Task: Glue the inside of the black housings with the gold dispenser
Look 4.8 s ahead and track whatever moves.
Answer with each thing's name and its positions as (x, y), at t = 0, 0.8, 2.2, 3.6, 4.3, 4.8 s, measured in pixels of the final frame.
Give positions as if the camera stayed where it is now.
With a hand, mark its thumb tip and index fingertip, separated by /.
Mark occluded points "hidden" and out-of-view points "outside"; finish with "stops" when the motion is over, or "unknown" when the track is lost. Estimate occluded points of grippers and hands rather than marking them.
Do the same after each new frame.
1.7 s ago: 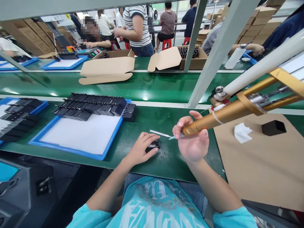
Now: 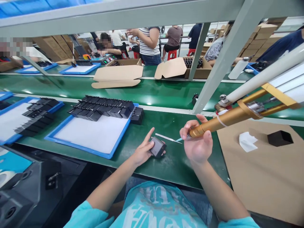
gold glue dispenser: (229, 118) (233, 112) (231, 112) (231, 118) stops
black plug housing: (157, 148) (103, 121) (109, 120) stops
black plug housing: (195, 99) (195, 99) (163, 149) (169, 142) (170, 142) (178, 144)
left hand: (155, 141)/(154, 128) (105, 120)/(96, 111) (162, 162)/(162, 142) (171, 148)/(170, 138) (171, 147)/(171, 138) (181, 148)/(180, 138)
right hand: (208, 129)/(198, 116) (209, 124)/(204, 118) (208, 125)/(204, 118) (207, 131)/(197, 119) (212, 131)/(199, 117) (212, 131)/(199, 121)

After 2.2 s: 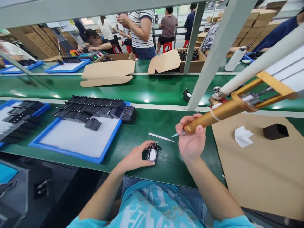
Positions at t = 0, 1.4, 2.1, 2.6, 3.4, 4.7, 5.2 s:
gold glue dispenser: (225, 111) (224, 118) (224, 118) (224, 119) (224, 116) (230, 106) (226, 107)
black plug housing: (152, 153) (159, 145) (160, 144) (170, 146) (158, 142) (149, 145) (150, 144)
black plug housing: (187, 96) (187, 96) (187, 96) (187, 96) (187, 96) (166, 124) (167, 129)
left hand: (155, 164)/(155, 142) (164, 150)/(162, 139) (164, 148)/(164, 138) (174, 149)/(173, 138) (162, 146)/(160, 138) (169, 135)/(172, 115) (156, 139)/(162, 137)
right hand: (199, 125)/(195, 118) (198, 134)/(187, 120) (203, 134)/(189, 118) (203, 134)/(189, 122) (204, 133)/(189, 117) (212, 118)/(199, 109) (208, 121)/(196, 110)

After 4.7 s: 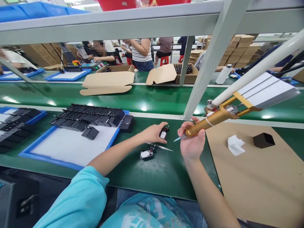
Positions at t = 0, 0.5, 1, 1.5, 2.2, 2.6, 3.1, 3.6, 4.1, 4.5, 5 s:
gold glue dispenser: (218, 118) (214, 119) (215, 120) (214, 120) (213, 122) (213, 121) (214, 121) (216, 120) (200, 129) (199, 129) (204, 125)
black plug housing: (90, 132) (90, 132) (90, 132) (90, 132) (90, 132) (90, 132) (90, 132) (90, 132) (90, 132) (85, 129) (81, 125)
black plug housing: (147, 155) (147, 153) (147, 153) (146, 155) (147, 157) (150, 158) (150, 157) (133, 151) (97, 132) (96, 132) (90, 125)
left hand: (166, 144)/(169, 124) (153, 148)/(159, 146) (154, 155)/(154, 151) (152, 153)/(151, 150) (152, 154)/(153, 147) (155, 159)/(154, 151) (154, 157)/(155, 152) (127, 139)/(140, 140) (102, 133)/(95, 123) (100, 135)/(93, 124) (94, 129)/(85, 118)
right hand: (203, 128)/(193, 119) (200, 131)/(190, 121) (200, 131)/(190, 121) (200, 131)/(189, 122) (200, 131)/(189, 122) (200, 131)/(189, 122) (199, 131)/(190, 121) (198, 131)/(196, 122) (195, 132)/(192, 121) stops

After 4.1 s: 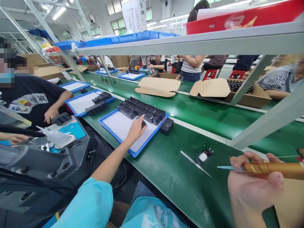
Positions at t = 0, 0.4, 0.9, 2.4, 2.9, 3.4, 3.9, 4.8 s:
gold glue dispenser: (285, 171) (284, 170) (296, 170) outside outside outside stops
black plug housing: (136, 120) (135, 118) (133, 114) stops
black plug housing: (143, 124) (141, 123) (138, 116) stops
black plug housing: (203, 156) (203, 156) (203, 156) (184, 181) (185, 180) (192, 169) (196, 169) (203, 173)
left hand: (147, 126)/(144, 116) (143, 127)/(141, 116) (140, 120)/(137, 110) (184, 208)/(196, 173) (185, 194)/(187, 176) (196, 175)/(194, 164) (200, 176)/(198, 164) (207, 179)/(206, 167)
right hand: (274, 171)/(269, 155) (272, 170)/(267, 155) (273, 171)/(266, 155) (274, 170)/(263, 153) (276, 172)/(261, 153) (280, 186)/(253, 156) (284, 188)/(258, 161) (285, 189)/(254, 157)

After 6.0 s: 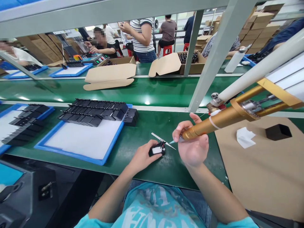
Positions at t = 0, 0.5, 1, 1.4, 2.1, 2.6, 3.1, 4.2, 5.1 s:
black plug housing: (157, 149) (156, 150) (157, 151) (154, 151) (157, 151) (153, 150) (149, 150) hidden (98, 122)
black plug housing: (130, 120) (130, 120) (130, 120) (130, 120) (130, 120) (130, 120) (130, 120) (129, 119) (143, 145)
left hand: (160, 154)/(159, 146) (160, 149)/(164, 145) (158, 153)/(163, 144) (159, 153)/(159, 149) (161, 156)/(160, 144) (148, 142)/(150, 132) (143, 141)/(149, 131) (134, 123)/(124, 113) (146, 140)/(150, 141)
right hand: (205, 134)/(191, 116) (204, 132)/(192, 116) (202, 132)/(192, 117) (202, 131)/(192, 116) (203, 131)/(190, 117) (203, 129)/(200, 115) (203, 127)/(197, 120) (204, 126)/(196, 117) (203, 126)/(195, 118)

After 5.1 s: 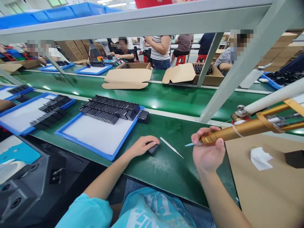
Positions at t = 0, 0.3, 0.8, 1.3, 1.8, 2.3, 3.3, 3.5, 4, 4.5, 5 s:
gold glue dispenser: (247, 128) (248, 127) (247, 129) (247, 128) (247, 128) (248, 129) (248, 138) (248, 137) (248, 138) (247, 135) (245, 136)
black plug housing: (152, 148) (154, 150) (154, 157) (155, 165) (155, 161) (155, 159) (170, 154) (171, 155) (171, 154) (175, 151) (179, 155)
left hand: (156, 143)/(159, 145) (158, 149)/(162, 148) (159, 153)/(161, 154) (160, 164)/(162, 165) (159, 171)/(165, 152) (153, 156)/(155, 151) (172, 160)/(174, 150) (172, 160)/(174, 150) (172, 159)/(174, 149) (175, 157)/(174, 146) (182, 160)/(180, 148)
right hand: (221, 138)/(212, 129) (220, 138)/(212, 129) (219, 137)/(211, 129) (219, 136)/(211, 129) (219, 136)/(210, 129) (218, 138)/(214, 130) (223, 151)/(208, 136) (223, 151)/(208, 137) (223, 151)/(207, 133) (223, 147)/(206, 131) (219, 150)/(202, 131)

